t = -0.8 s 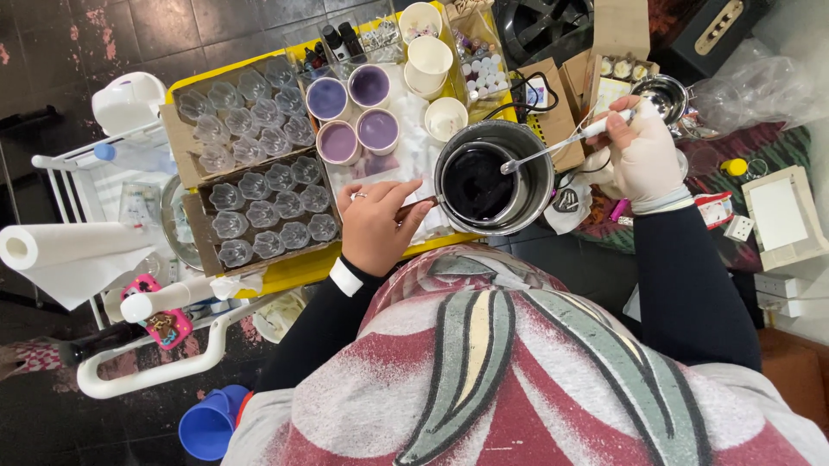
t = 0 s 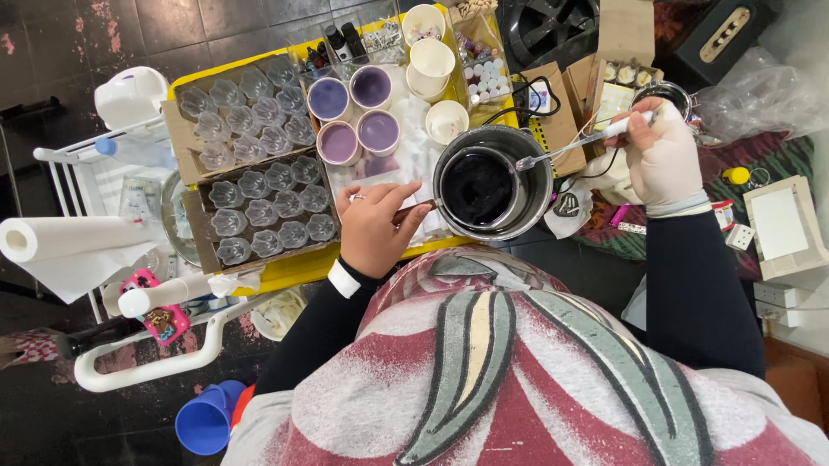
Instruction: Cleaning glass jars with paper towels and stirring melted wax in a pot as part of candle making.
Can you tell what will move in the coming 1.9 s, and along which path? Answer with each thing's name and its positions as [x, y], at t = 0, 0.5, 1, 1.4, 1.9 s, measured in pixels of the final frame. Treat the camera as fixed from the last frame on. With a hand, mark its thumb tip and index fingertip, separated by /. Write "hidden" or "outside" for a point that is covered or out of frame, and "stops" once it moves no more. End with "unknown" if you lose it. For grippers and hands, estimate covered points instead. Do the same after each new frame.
metal stirring spoon with white handle: [589, 138] [610, 159] [550, 196] [592, 178] [598, 219]
right hand: [633, 115]/[634, 107] [656, 148]/[661, 155] [547, 217]/[567, 211] [601, 185]/[626, 184] [620, 212]/[637, 222]

